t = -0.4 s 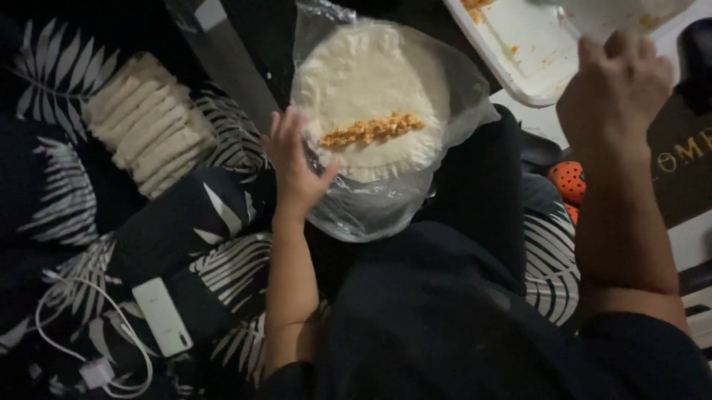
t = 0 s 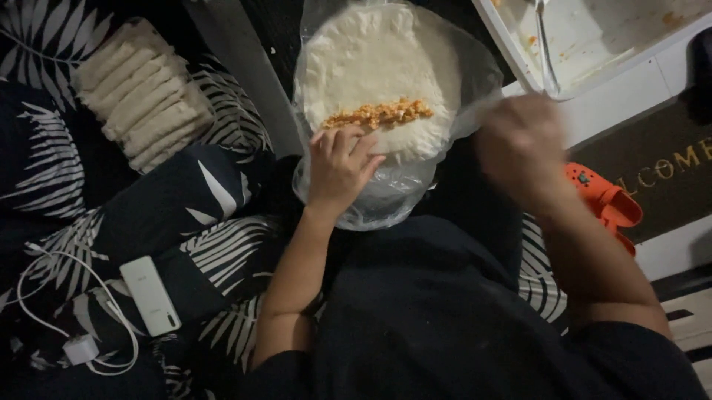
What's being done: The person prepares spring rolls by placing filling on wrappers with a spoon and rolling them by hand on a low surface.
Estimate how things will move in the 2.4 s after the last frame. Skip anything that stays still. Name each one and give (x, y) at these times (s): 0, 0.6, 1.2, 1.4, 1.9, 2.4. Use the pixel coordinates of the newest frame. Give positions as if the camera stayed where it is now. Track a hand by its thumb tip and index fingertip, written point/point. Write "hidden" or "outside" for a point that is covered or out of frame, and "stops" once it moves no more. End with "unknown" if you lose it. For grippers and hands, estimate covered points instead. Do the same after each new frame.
round spring roll wrapper with orange filling: (376, 87) (376, 74) (367, 72) (366, 68) (361, 62) (359, 59)
left hand: (382, 159)/(372, 140) (377, 129)/(375, 128) (356, 129)/(349, 123) (344, 112)/(345, 110) (339, 85)/(329, 66) (359, 97)/(365, 76)
right hand: (495, 117)/(490, 119) (441, 128)/(444, 117) (421, 112)/(425, 116) (427, 97)/(427, 103) (387, 96)/(375, 86) (376, 96)/(377, 89)

